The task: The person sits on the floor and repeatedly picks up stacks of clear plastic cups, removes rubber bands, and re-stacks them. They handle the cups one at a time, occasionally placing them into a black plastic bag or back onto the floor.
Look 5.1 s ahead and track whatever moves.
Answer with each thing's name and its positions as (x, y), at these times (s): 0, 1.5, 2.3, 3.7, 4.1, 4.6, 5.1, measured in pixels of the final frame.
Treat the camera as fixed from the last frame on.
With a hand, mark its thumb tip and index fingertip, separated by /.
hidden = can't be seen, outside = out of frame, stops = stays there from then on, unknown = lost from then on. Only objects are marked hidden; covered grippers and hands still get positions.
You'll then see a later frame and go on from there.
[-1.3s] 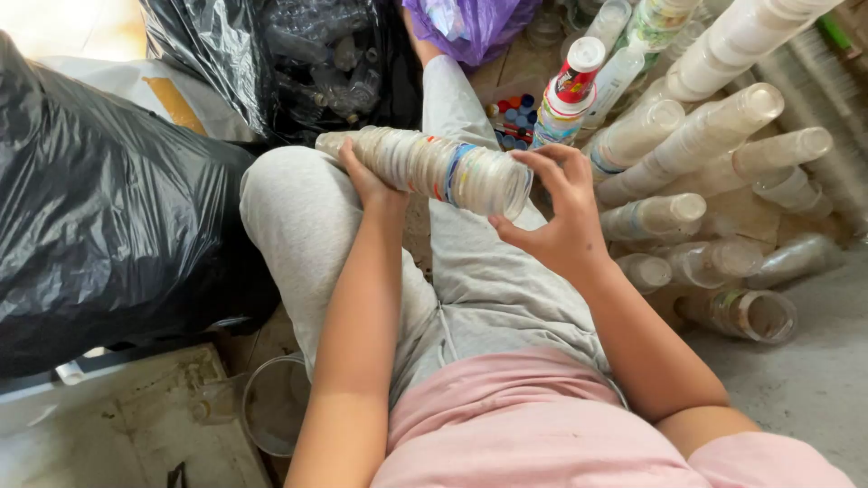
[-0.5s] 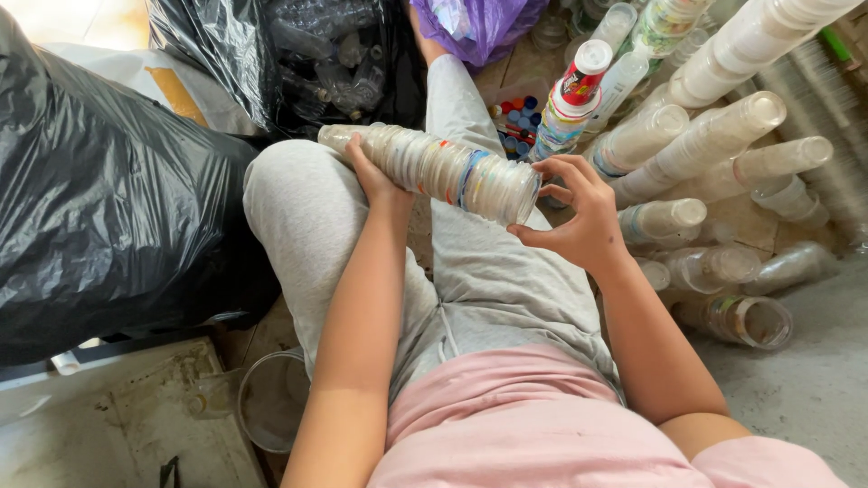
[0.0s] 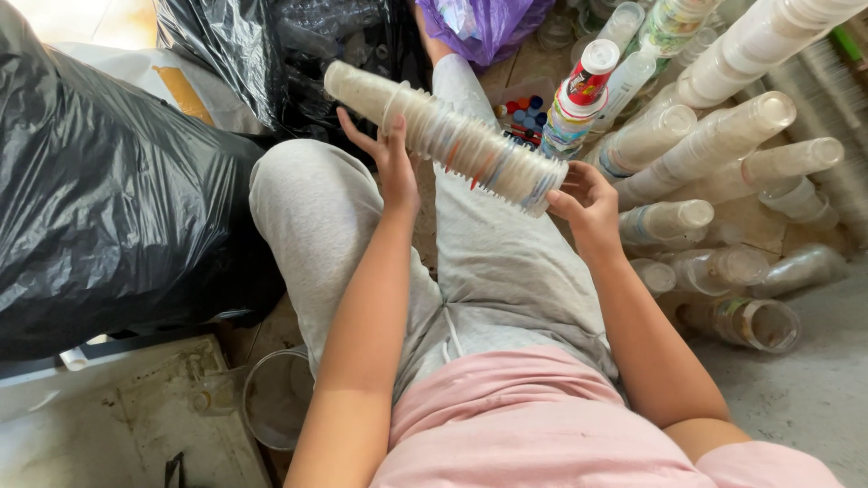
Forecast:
stack of plastic cups with red and blue rims: (445, 138) (424, 163) (419, 154) (429, 173) (452, 184) (450, 175) (464, 159)
left hand: (399, 106)/(341, 105) (344, 114)/(364, 119) (342, 110)/(361, 120) (368, 109)/(377, 121) (398, 113)/(389, 150) (403, 116)/(381, 149) (403, 117)/(403, 116)
right hand: (547, 193)/(559, 167) (505, 225)/(531, 167) (520, 209)/(531, 145) (520, 211)/(521, 220) (530, 192)/(530, 203) (541, 189)/(546, 183) (538, 173)/(552, 164)

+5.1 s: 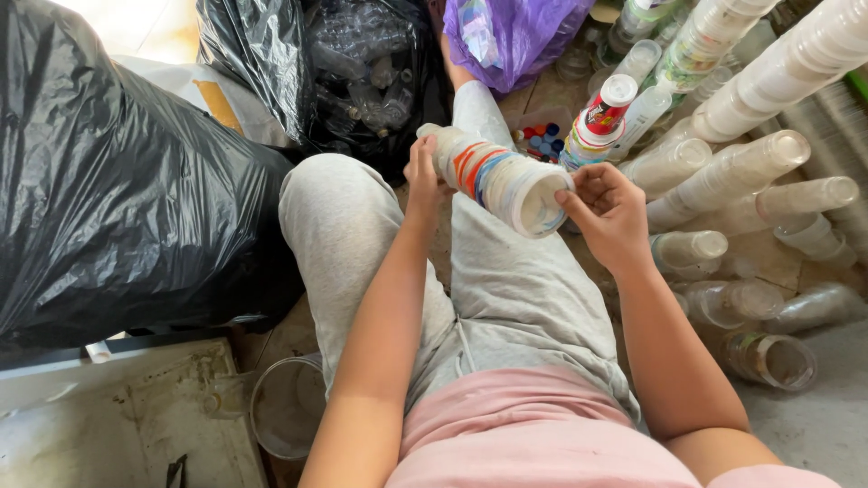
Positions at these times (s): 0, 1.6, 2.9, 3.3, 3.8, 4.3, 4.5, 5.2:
stack of plastic cups with red and blue rims: (488, 176) (657, 266) (691, 118) (458, 111) (438, 187) (447, 179) (447, 180) (457, 184)
left hand: (430, 134)/(430, 133) (607, 228)/(607, 249) (541, 100)/(520, 29) (388, 97)/(410, 77) (418, 180)/(439, 202) (432, 146)/(427, 144) (438, 167)/(436, 156) (442, 170)/(441, 169)
right hand: (561, 193)/(575, 185) (726, 270)/(729, 263) (823, 173)/(791, 79) (519, 116)/(536, 93) (452, 160)/(450, 157) (457, 161)/(454, 154) (453, 160)/(448, 153) (454, 160)/(448, 159)

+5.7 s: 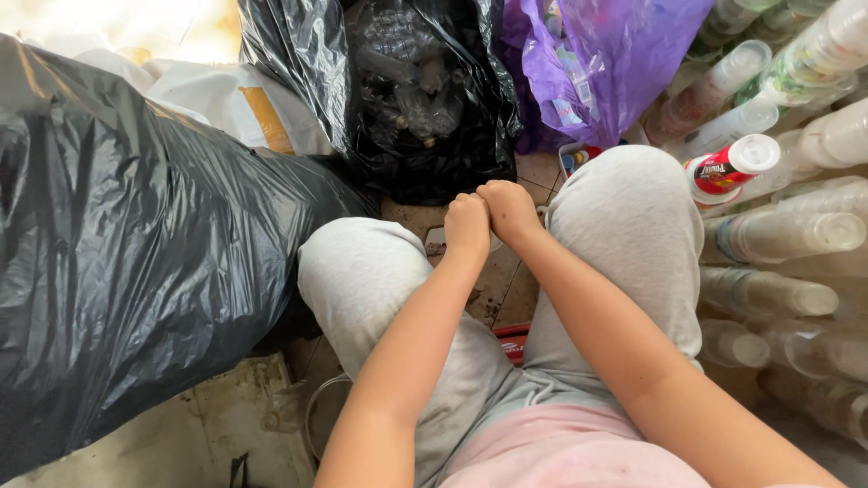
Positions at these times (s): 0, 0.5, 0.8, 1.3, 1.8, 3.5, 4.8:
stack of plastic cups with red and blue rims: (494, 233) (488, 230) (483, 234) (487, 226) (472, 223) (477, 192) (471, 214)
left hand: (470, 211)/(473, 214) (474, 207)/(472, 207) (468, 208)/(481, 205) (475, 206)/(483, 203) (466, 198)/(471, 201) (463, 193)/(471, 172) (457, 200)/(458, 191)
right hand: (488, 202)/(483, 208) (491, 208)/(489, 209) (492, 218)/(492, 216) (490, 208)/(489, 204) (477, 193)/(475, 199) (624, 42)/(613, 41) (474, 202)/(470, 190)

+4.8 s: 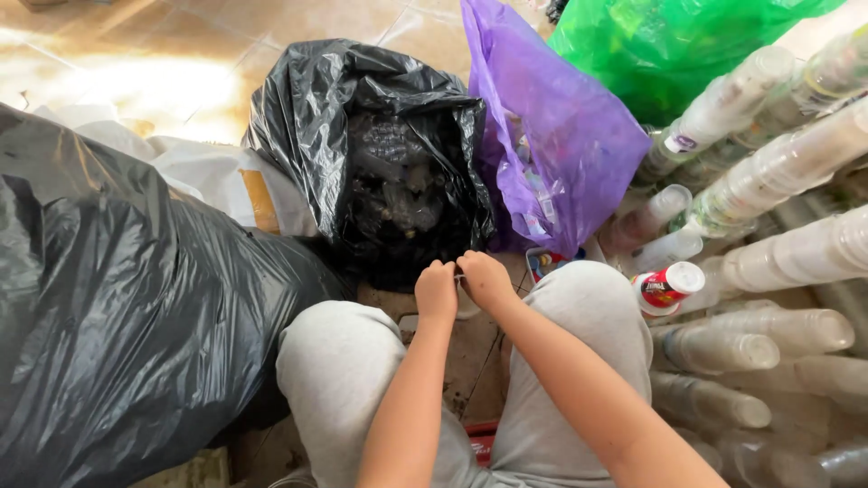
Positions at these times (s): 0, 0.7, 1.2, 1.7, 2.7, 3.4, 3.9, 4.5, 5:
stack of plastic cups with red and blue rims: (462, 296) (460, 302) (462, 300) (462, 303) (521, 288) stops
single clear plastic cup: hidden hidden hidden hidden (475, 225) hidden hidden outside (792, 435)
left hand: (450, 282)/(451, 273) (448, 282)/(447, 291) (444, 282)/(451, 279) (440, 286)/(453, 282) (451, 243)/(455, 209) (480, 241)/(503, 224) (495, 251)/(506, 242) (480, 321)/(461, 319) (491, 324)/(468, 312)
right hand: (465, 283)/(462, 271) (470, 284)/(461, 275) (469, 273)/(463, 271) (473, 279)/(466, 276) (501, 217)/(505, 218) (383, 175)/(423, 134) unknown

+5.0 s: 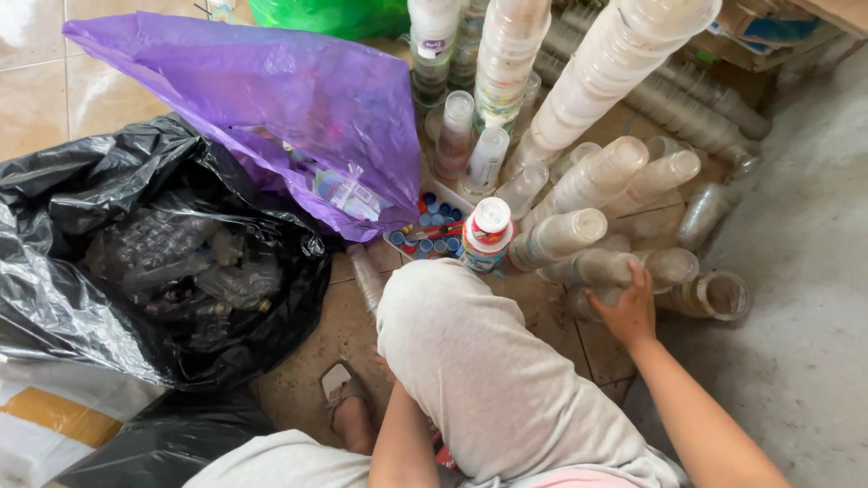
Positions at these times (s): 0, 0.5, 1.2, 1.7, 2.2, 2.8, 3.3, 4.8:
stack of plastic cups with red and blue rims: (369, 282) (377, 296) (339, 294) (362, 360) (297, 371) (183, 303) (199, 301) (141, 330)
single clear plastic cup: (659, 268) (648, 283) hidden hidden hidden hidden hidden hidden
left hand: (396, 325)/(370, 328) (411, 327)/(389, 334) (381, 310)/(362, 318) (343, 346)/(377, 342) (265, 359)/(305, 337) (211, 297)/(173, 305) (213, 291)/(204, 294) (194, 314)/(123, 346)
right hand: (586, 293)/(631, 256) (618, 286)/(669, 260) (618, 276)/(666, 260) (409, 472)/(435, 452) (322, 408)/(308, 339) (262, 323)/(265, 294) (264, 300)/(261, 288) (249, 309)/(250, 305)

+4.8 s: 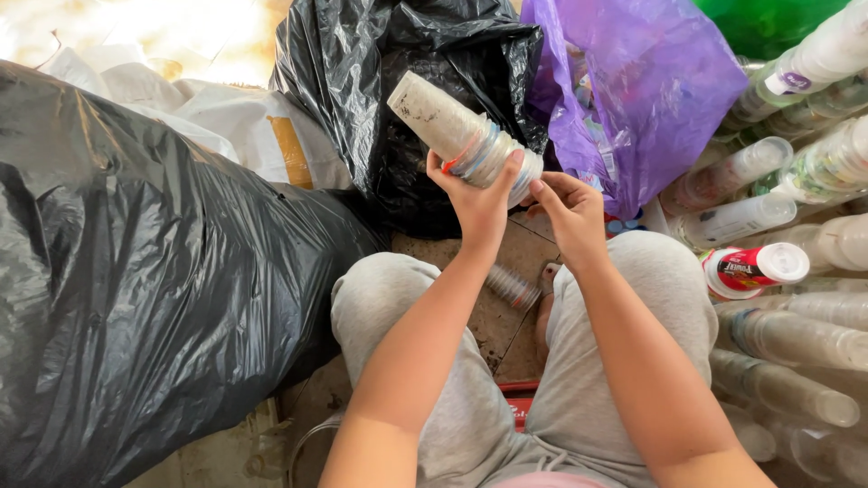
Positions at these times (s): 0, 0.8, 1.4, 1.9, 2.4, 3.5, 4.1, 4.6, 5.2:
stack of plastic cups with red and blue rims: (464, 140) (467, 137) (468, 138) (468, 133) (472, 124) (470, 121) (477, 115) (402, 104) (465, 116)
short stack of translucent cups with blue rim: hidden hidden hidden hidden hidden hidden hidden (537, 141) (523, 165)
left hand: (527, 152)/(441, 143) (524, 148)/(446, 143) (525, 146)/(447, 140) (524, 144)/(443, 133) (524, 146)/(447, 126) (526, 149)/(443, 126) (533, 141)/(446, 118) (450, 111)/(395, 118) (509, 132)/(438, 119)
right hand: (536, 181)/(532, 179) (542, 176)/(527, 172) (534, 184)/(532, 174) (536, 183)/(530, 172) (554, 181)/(550, 174) (536, 185)/(530, 174) (545, 180)/(533, 174) (580, 177)/(570, 170) (553, 182)/(545, 171)

